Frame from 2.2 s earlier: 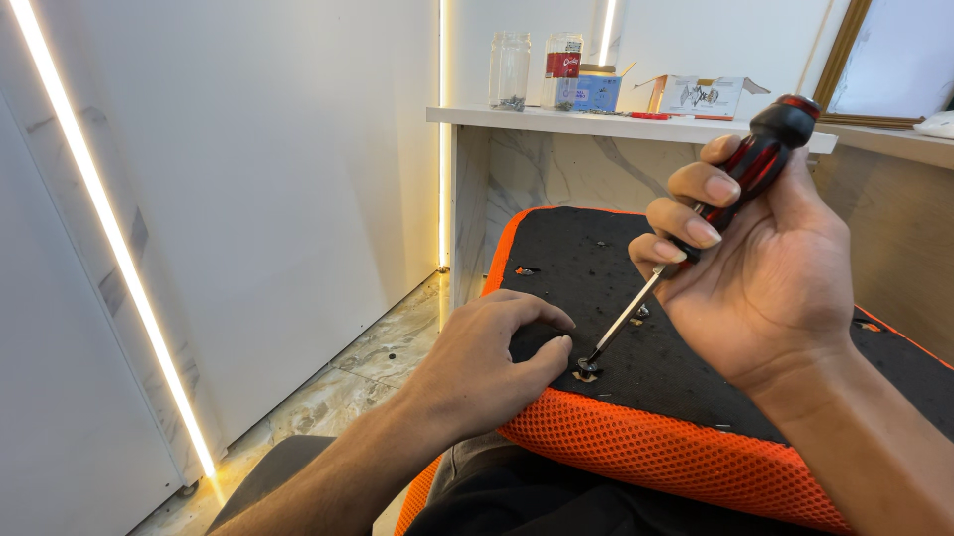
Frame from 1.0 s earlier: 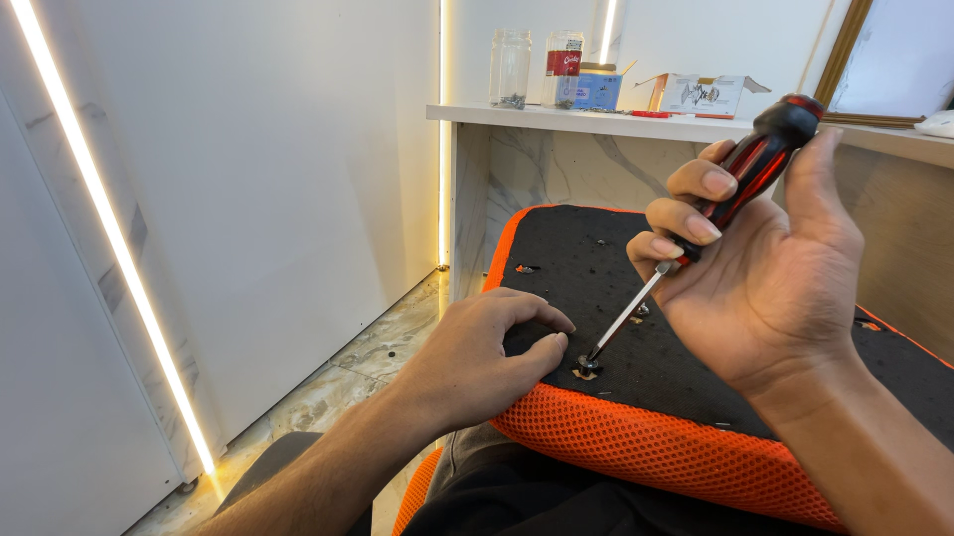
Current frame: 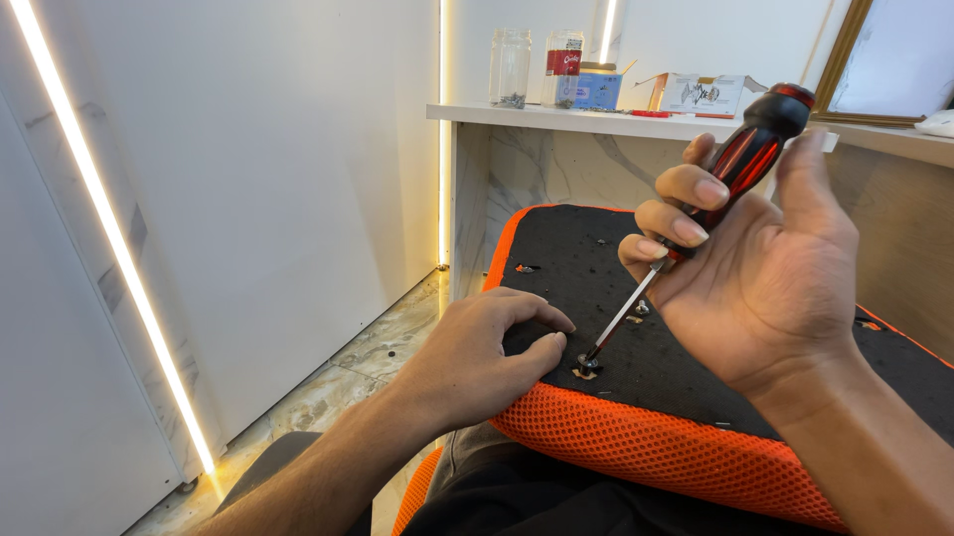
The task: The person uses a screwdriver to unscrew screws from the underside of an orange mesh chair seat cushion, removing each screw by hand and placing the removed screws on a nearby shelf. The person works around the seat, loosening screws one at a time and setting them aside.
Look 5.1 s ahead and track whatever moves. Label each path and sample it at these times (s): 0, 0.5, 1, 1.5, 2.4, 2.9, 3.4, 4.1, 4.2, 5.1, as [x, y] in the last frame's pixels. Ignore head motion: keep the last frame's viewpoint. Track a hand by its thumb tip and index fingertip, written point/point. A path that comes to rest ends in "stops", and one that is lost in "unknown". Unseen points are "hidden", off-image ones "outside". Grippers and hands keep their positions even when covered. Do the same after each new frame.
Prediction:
left hand: [557, 342]/[564, 333] [557, 345]/[564, 335] [556, 345]/[563, 335] [566, 361]/[580, 353] [581, 372]/[581, 357] [582, 375]/[582, 359] [578, 376]/[581, 355] [557, 374]/[582, 353] [557, 374]/[582, 355] [554, 378]/[579, 343]
right hand: [833, 132]/[707, 159] [847, 131]/[732, 160] [809, 103]/[729, 146] [827, 123]/[723, 169] [803, 116]/[710, 144] [844, 135]/[731, 168] [807, 114]/[719, 143] [815, 123]/[710, 158] [843, 127]/[720, 168] [827, 117]/[708, 155]

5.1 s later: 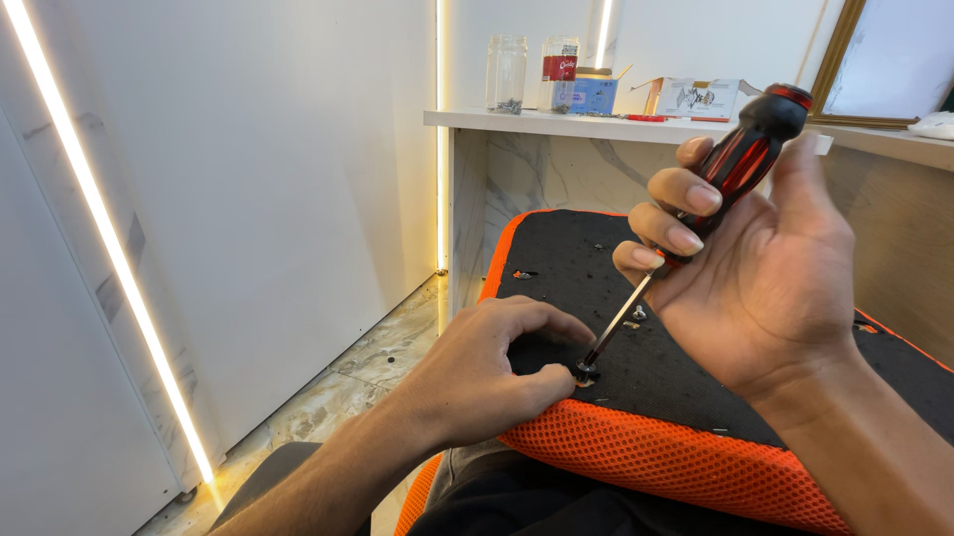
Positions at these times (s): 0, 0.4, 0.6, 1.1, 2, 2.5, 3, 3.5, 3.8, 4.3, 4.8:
left hand: [552, 383]/[576, 347] [546, 346]/[548, 322] [549, 348]/[546, 320] [549, 347]/[548, 322] stops
right hand: [819, 119]/[701, 158] [841, 127]/[701, 161] [803, 118]/[711, 148] [818, 135]/[718, 161] [824, 125]/[704, 161] [803, 130]/[712, 158] [819, 114]/[700, 164] [805, 124]/[709, 156] [816, 137]/[712, 163] [800, 118]/[717, 158] [813, 135]/[712, 166]

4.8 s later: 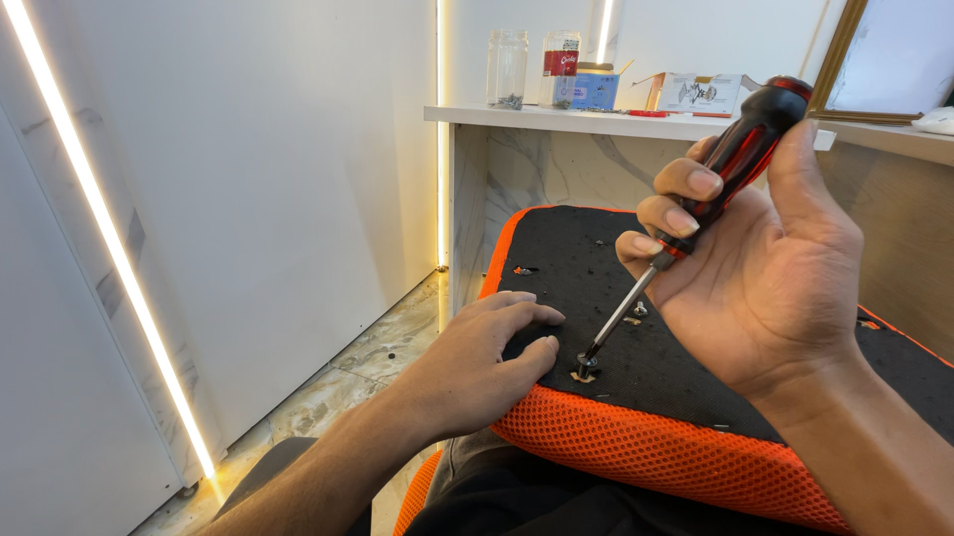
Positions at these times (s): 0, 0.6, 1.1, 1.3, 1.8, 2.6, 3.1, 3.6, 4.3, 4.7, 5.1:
red and black screwdriver: [711, 198] [719, 197] [721, 197] [710, 197] [712, 191] [669, 193] [656, 191] [674, 195] [691, 194] stops
left hand: [549, 345]/[553, 324] [548, 345]/[553, 323] [547, 345]/[551, 323] [546, 345]/[550, 324] [568, 368]/[591, 350] [580, 368]/[575, 355] [588, 370]/[562, 359] [589, 393]/[570, 356] [592, 385]/[578, 362] [589, 381]/[595, 363] [586, 369]/[584, 353]
right hand: [817, 129]/[716, 161] [813, 119]/[713, 155] [801, 114]/[722, 146] [829, 126]/[719, 166] [803, 108]/[708, 146] [787, 87]/[667, 147] [761, 80]/[650, 139] [776, 79]/[661, 134] [799, 98]/[680, 144] [776, 102]/[673, 153] [803, 121]/[681, 161]

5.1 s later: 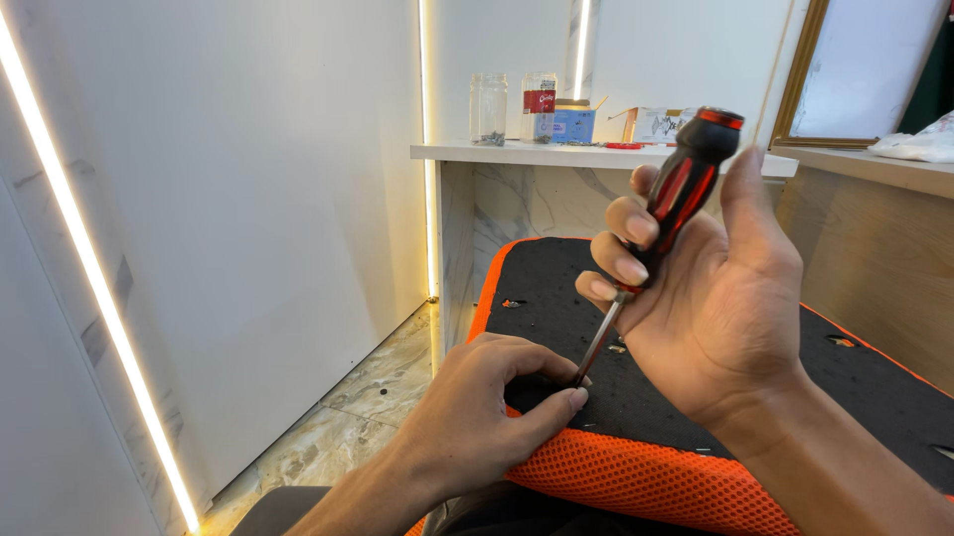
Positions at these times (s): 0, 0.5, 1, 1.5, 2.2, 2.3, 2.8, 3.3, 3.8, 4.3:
red and black screwdriver: [659, 232] [656, 231] [697, 247] [696, 250] [701, 248] [704, 249] [694, 246] stops
left hand: [577, 399]/[574, 383] [583, 399]/[578, 382] [586, 397]/[584, 384] [586, 404]/[581, 388] [578, 407]/[588, 388] [579, 405]/[595, 384] [585, 402]/[581, 374] [583, 414]/[576, 375] stops
right hand: [759, 164]/[653, 201] [746, 150]/[643, 186] [776, 166]/[704, 208] [787, 163]/[705, 194] [785, 143]/[711, 196] [794, 151]/[700, 194] [814, 173]/[706, 202] [794, 140]/[688, 197] [822, 168]/[693, 208] [803, 136]/[695, 192]

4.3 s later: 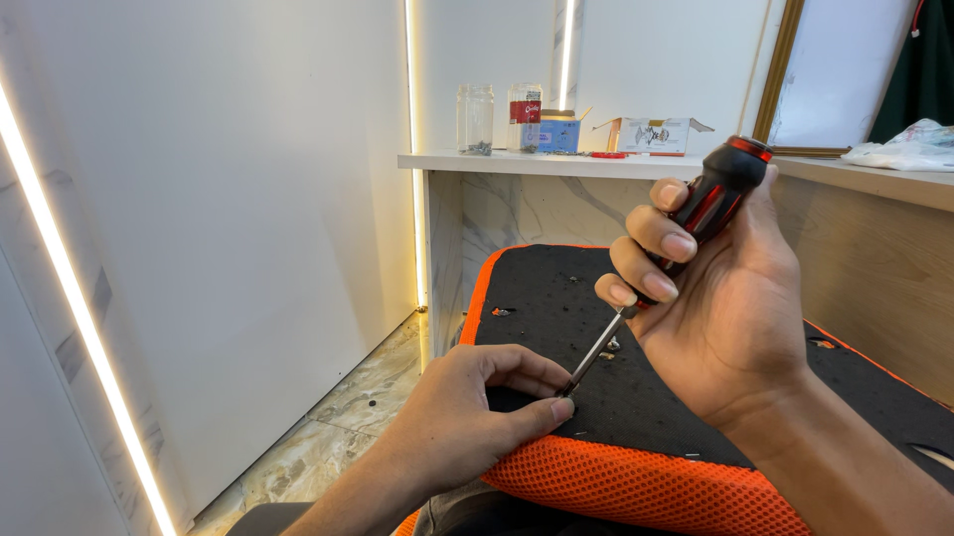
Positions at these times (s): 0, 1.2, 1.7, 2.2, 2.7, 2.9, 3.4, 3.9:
red and black screwdriver: [678, 250] [676, 249] [672, 248] [671, 263] [636, 337] [658, 333] [758, 351] [770, 360]
dark metal screw: [565, 393] [572, 397] [575, 400] [591, 408] [603, 382] [607, 374] [615, 358] [642, 347]
left hand: [564, 412]/[563, 386] [565, 417]/[567, 394] [565, 415]/[568, 398] [586, 420]/[584, 400] [583, 405]/[581, 401] [585, 391]/[580, 388] [600, 357]/[598, 362] [632, 352]/[641, 356]
right hand: [780, 145]/[678, 200] [777, 151]/[663, 196] [779, 176]/[674, 216] [768, 183]/[661, 208] [642, 272]/[606, 300] [651, 266]/[619, 300] [722, 299]/[707, 326] [716, 302]/[703, 329]

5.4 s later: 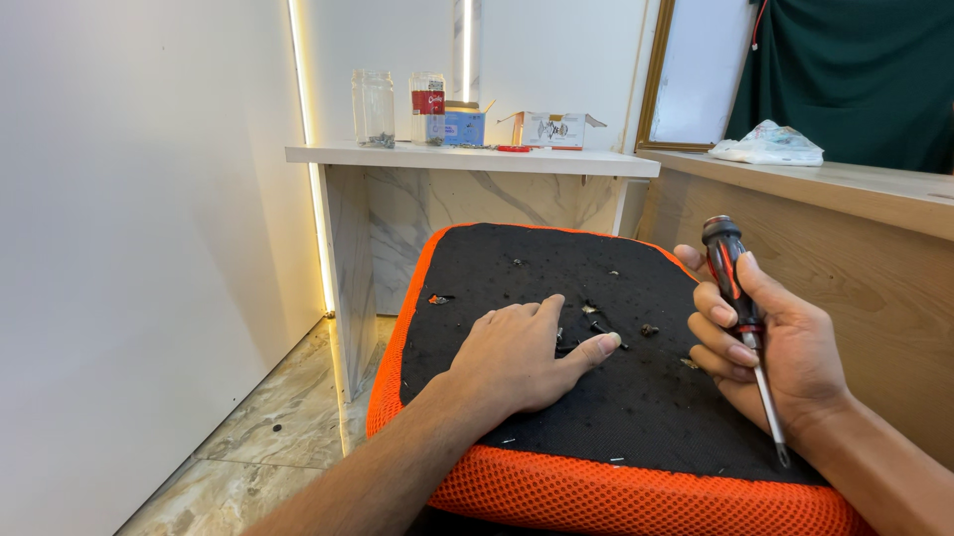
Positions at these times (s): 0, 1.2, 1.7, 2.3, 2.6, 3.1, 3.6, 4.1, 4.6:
red and black screwdriver: [744, 325] [829, 341] [845, 367] [820, 332] [815, 321] [735, 172] [487, 207] [463, 232] [469, 225]
orange mesh seat cushion with black underside: [619, 365] [628, 368] [627, 369] [634, 381] [635, 383] [624, 382] [596, 388] stops
left hand: [614, 345]/[553, 313] [500, 303]/[446, 275] [493, 302]/[448, 280] [484, 315]/[440, 297] [461, 315]/[438, 298] [423, 326]/[432, 324] [434, 326]/[435, 326] [427, 334]/[428, 329] [435, 342]/[423, 317]
right hand: [752, 247]/[680, 255] [746, 320]/[795, 350] [762, 336]/[776, 385] [791, 327]/[791, 363] [776, 315]/[804, 344] [740, 99]/[741, 112] [498, 116]/[473, 135] [461, 167]/[449, 183] [466, 173]/[456, 186]

